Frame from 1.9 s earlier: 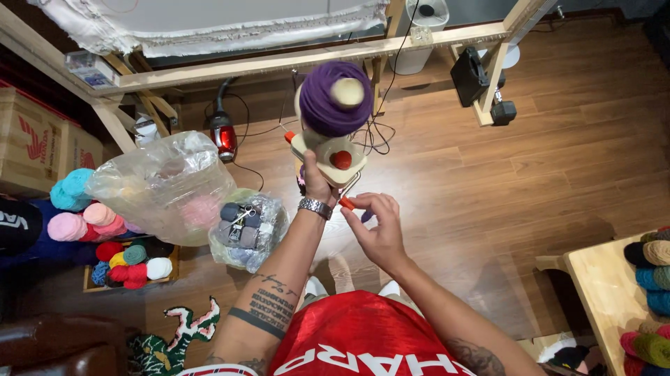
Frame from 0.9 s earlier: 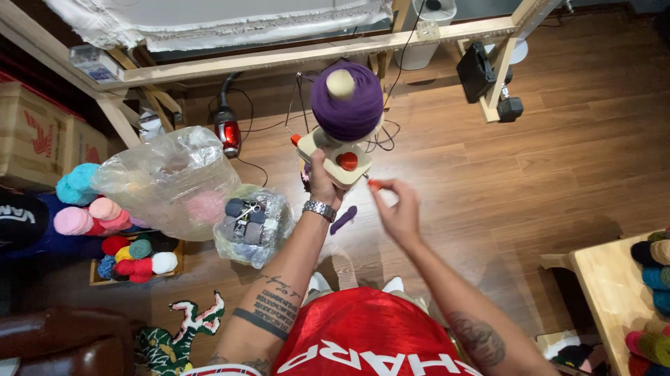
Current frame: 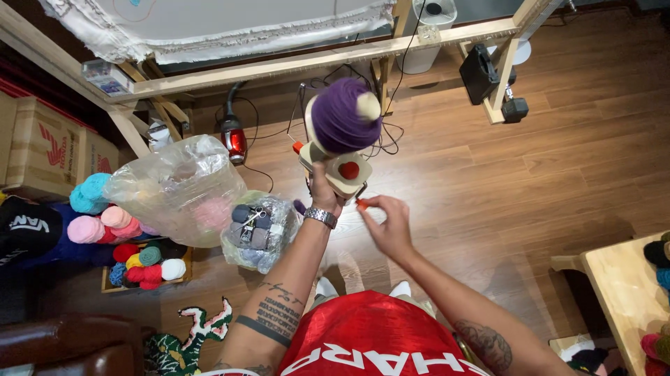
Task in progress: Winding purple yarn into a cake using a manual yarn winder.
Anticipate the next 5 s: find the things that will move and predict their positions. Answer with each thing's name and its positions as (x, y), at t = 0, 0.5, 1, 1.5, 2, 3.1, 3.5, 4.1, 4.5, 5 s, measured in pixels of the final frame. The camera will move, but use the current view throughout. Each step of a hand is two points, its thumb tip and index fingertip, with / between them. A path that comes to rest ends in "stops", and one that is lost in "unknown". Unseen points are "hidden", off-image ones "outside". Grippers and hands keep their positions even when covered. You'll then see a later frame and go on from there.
purple yarn cake: (347, 116) (335, 112) (333, 105) (347, 109) (347, 117) (340, 115) (337, 107) (338, 112) (342, 114) (335, 113)
left hand: (328, 158)/(333, 150) (311, 154)/(322, 142) (318, 159)/(328, 146) (316, 151)/(327, 147) (316, 158)/(326, 149) (321, 163)/(328, 153) (311, 155)/(323, 145) (312, 158)/(320, 147) (322, 159)/(328, 151) (311, 160)/(317, 151)
right hand: (355, 211)/(359, 204) (346, 207)/(354, 201) (389, 164)/(397, 159) (354, 208)/(362, 201) (356, 208)/(365, 201) (388, 177)/(393, 172) (346, 217)/(353, 210) (375, 184)/(381, 178) (354, 207)/(361, 200) (342, 222)/(348, 213)

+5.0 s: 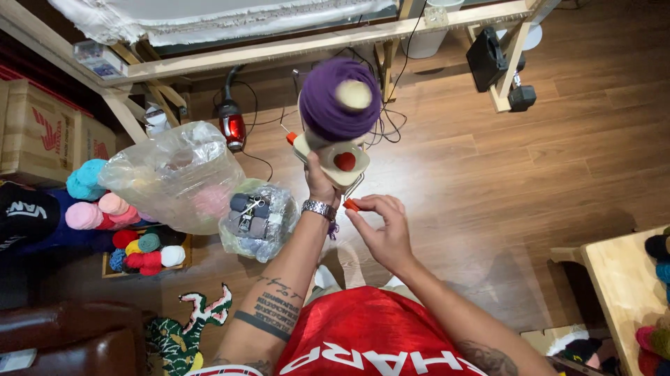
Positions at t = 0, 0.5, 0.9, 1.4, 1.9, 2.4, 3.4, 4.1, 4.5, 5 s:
purple yarn cake: (341, 99) (344, 102) (346, 105) (341, 103) (343, 115) (345, 104) (353, 116) (347, 106) (348, 108) (348, 112)
left hand: (316, 148)/(322, 139) (321, 151)/(327, 142) (317, 145)/(327, 136) (316, 149)/(322, 141) (315, 157)/(326, 149) (317, 155)/(323, 146) (324, 157)/(331, 148) (319, 152)/(330, 142) (323, 155)/(333, 147) (324, 155)/(333, 147)
right hand: (347, 213)/(354, 205) (392, 164)/(399, 157) (346, 213)/(352, 204) (367, 186)/(374, 181) (374, 180)/(380, 176) (342, 218)/(349, 211) (373, 192)/(378, 186) (362, 201)/(369, 194) (380, 186)/(390, 177) (369, 197)/(374, 191)

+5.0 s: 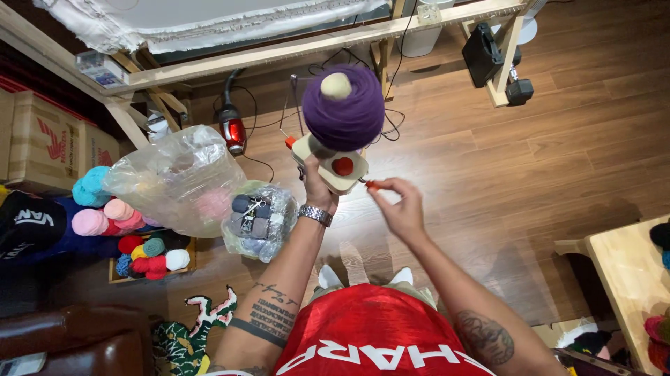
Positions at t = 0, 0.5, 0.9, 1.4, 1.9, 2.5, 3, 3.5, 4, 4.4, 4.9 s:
cream and orange manual yarn winder: (334, 164) (338, 162) (338, 158) (327, 153) (261, 137) (341, 137) (336, 135) (340, 142) (342, 146) (342, 142) (343, 151)
purple yarn cake: (343, 108) (347, 113) (337, 94) (311, 80) (228, 68) (346, 67) (333, 68) (355, 86) (341, 88) (350, 85) (352, 95)
small loose tangle of purple yarn: hidden hidden hidden (374, 173) (445, 186) hidden hidden hidden hidden hidden hidden
left hand: (320, 151)/(330, 143) (317, 148)/(330, 143) (310, 136)/(344, 129) (312, 122)/(345, 128) (239, 114)/(264, 114) (312, 117)/(340, 113) (307, 125)/(330, 114) (325, 131)/(330, 124) (323, 134)/(335, 124) (320, 131)/(328, 128) (331, 140)/(337, 135)
right hand: (366, 191)/(371, 184) (353, 205)/(362, 195) (388, 162)/(383, 165) (375, 168)/(369, 170) (440, 173)/(438, 185) (359, 167)/(365, 160) (362, 179)/(363, 174) (363, 174)/(366, 163) (392, 161)/(398, 150) (356, 190)/(364, 179) (379, 182)/(386, 174)

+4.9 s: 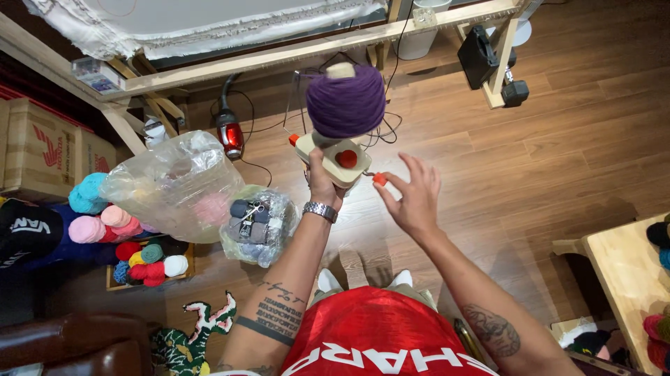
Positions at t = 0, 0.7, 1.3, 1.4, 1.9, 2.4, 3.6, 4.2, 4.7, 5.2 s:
cream and orange manual yarn winder: (338, 157) (337, 163) (340, 176) (341, 178) (344, 182) (335, 176) (332, 165) (349, 198) (337, 195) (329, 212)
purple yarn cake: (345, 101) (372, 116) (387, 147) (393, 155) (390, 160) (377, 146) (377, 121) (383, 140) (370, 137) (378, 167)
left hand: (326, 147)/(332, 141) (343, 146)/(318, 156) (357, 175)/(326, 154) (362, 181)/(332, 155) (364, 189)/(331, 158) (350, 174)/(312, 154) (343, 160)/(308, 138) (355, 186)/(350, 156) (336, 175)/(340, 146) (327, 191)/(346, 169)
right hand: (375, 186)/(382, 178) (371, 197)/(379, 185) (397, 159)/(433, 118) (392, 160)/(425, 119) (381, 145)/(381, 143) (407, 161)/(408, 164) (397, 147)/(408, 110) (390, 136)/(386, 106) (385, 187)/(371, 175) (449, 120)/(441, 128)

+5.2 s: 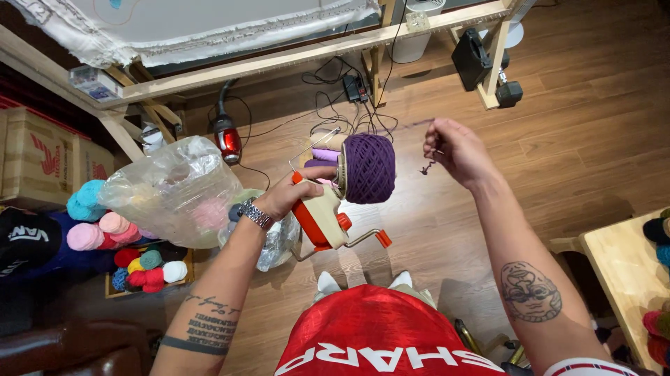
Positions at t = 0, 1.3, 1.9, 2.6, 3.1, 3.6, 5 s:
cream and orange manual yarn winder: (321, 213) (315, 203) (310, 198) (329, 216) (341, 207) (344, 202) (343, 194)
purple yarn cake: (368, 168) (363, 148) (349, 147) (370, 179) (369, 153) (368, 143) (366, 130)
left hand: (319, 193)/(337, 171) (304, 170)/(334, 151) (297, 167)/(316, 156) (337, 197)/(343, 181) (341, 189)/(340, 161) (339, 186)/(338, 153) (347, 196)/(339, 146)
right hand: (437, 122)/(429, 129) (372, 181)/(368, 186) (368, 190)/(364, 203) (375, 153)/(380, 160) (385, 140)/(380, 133) (394, 142)/(388, 140) (398, 135)/(395, 138)

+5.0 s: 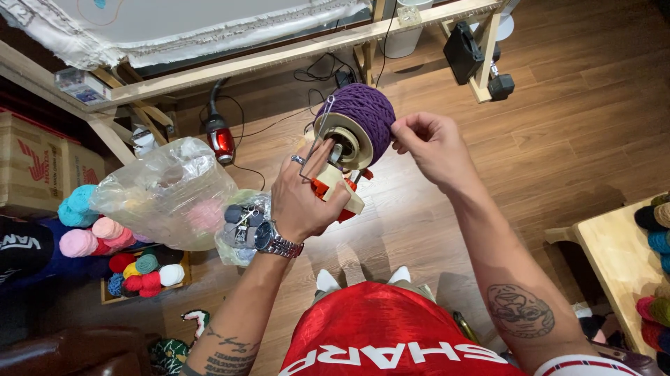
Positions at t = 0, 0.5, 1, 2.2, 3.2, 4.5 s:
cream and orange manual yarn winder: (338, 187) (341, 194) (340, 187) (338, 185) (340, 185) (337, 210)
purple yarn cake: (360, 121) (363, 126) (365, 120) (365, 121) (370, 130) (398, 172)
left hand: (342, 189)/(333, 138) (337, 188)/(333, 141) (345, 193)/(335, 141) (350, 195)/(342, 143) (350, 196)/(349, 146) (336, 189)/(360, 168)
right hand: (393, 126)/(390, 129) (396, 133)/(393, 123) (394, 140)/(392, 129) (395, 143)/(398, 129) (399, 155)/(400, 151) (451, 151)/(445, 124)

